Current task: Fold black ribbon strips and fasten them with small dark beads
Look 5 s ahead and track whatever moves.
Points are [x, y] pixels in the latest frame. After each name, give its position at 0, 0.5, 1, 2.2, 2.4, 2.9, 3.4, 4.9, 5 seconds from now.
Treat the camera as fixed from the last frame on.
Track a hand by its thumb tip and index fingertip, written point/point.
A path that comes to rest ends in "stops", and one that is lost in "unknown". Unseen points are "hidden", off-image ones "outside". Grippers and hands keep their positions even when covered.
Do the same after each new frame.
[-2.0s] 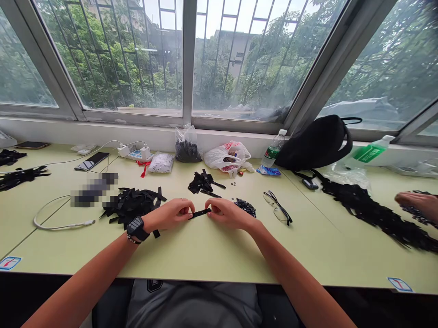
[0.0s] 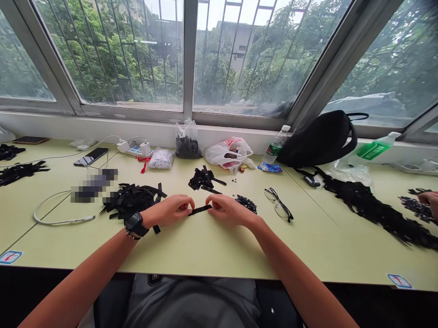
right hand: [213, 211]/[209, 209] [213, 211]/[209, 209] [214, 210]/[209, 208] [218, 204]/[215, 205] [225, 197]/[223, 198] [236, 193]/[234, 195] [236, 195]/[232, 195] [227, 196]/[233, 201] [227, 196]/[233, 202]

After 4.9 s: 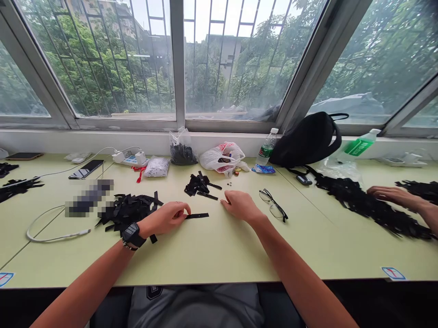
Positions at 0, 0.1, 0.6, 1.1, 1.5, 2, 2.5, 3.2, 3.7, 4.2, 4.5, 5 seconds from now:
black ribbon strip: [197, 216] [198, 217] [198, 218] [194, 210] [192, 206] [190, 204] [194, 210] [195, 207] [193, 208] [196, 207] stops
left hand: [186, 215]/[190, 218] [187, 216]/[190, 218] [188, 217]/[189, 219] [186, 214]/[186, 217] [185, 211]/[185, 214] [183, 214]/[186, 214] [197, 211]/[200, 212] [194, 208]/[198, 209] [193, 209]/[193, 213] [191, 208]/[192, 210] [193, 210]/[194, 212] [193, 211]/[194, 214]
right hand: [223, 200]/[229, 204] [223, 200]/[229, 205] [223, 200]/[227, 204] [222, 200]/[225, 205] [216, 203]/[219, 207] [210, 206]/[212, 211] [200, 209]/[200, 210] [202, 208]/[203, 213] [207, 206]/[208, 205] [208, 207]/[205, 206] [209, 205]/[208, 207] [209, 208]/[205, 210]

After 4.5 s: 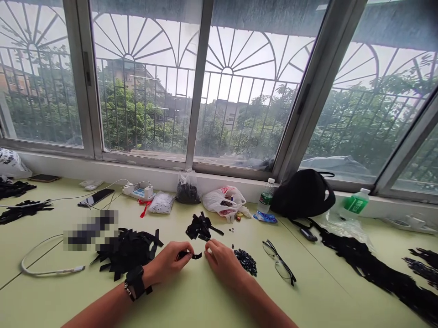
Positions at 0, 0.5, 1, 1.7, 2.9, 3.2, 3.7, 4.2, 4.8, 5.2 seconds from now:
left hand: [192, 256]/[193, 259] [192, 258]/[193, 262] [195, 256]/[195, 260] [195, 257]/[191, 262] [194, 259]/[193, 265] [193, 259]/[192, 265] [192, 257]/[190, 263] [191, 257]/[189, 264] stops
right hand: [209, 253]/[207, 255] [208, 256]/[205, 259] [200, 258]/[197, 254] [204, 252]/[210, 264] [200, 260]/[199, 264] [201, 260]/[202, 264] [203, 257]/[204, 262] [205, 256]/[206, 260] [206, 256]/[209, 261] [206, 258]/[209, 263]

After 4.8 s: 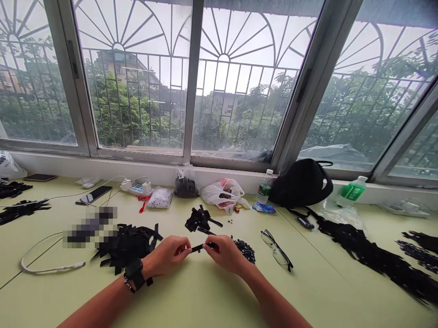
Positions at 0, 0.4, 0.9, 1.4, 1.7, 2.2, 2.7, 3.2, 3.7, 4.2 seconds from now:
right hand: [206, 247]/[209, 251] [206, 249]/[209, 254] [206, 251]/[209, 256] [207, 251]/[208, 256] [207, 252]/[208, 255] [209, 254]/[209, 256] stops

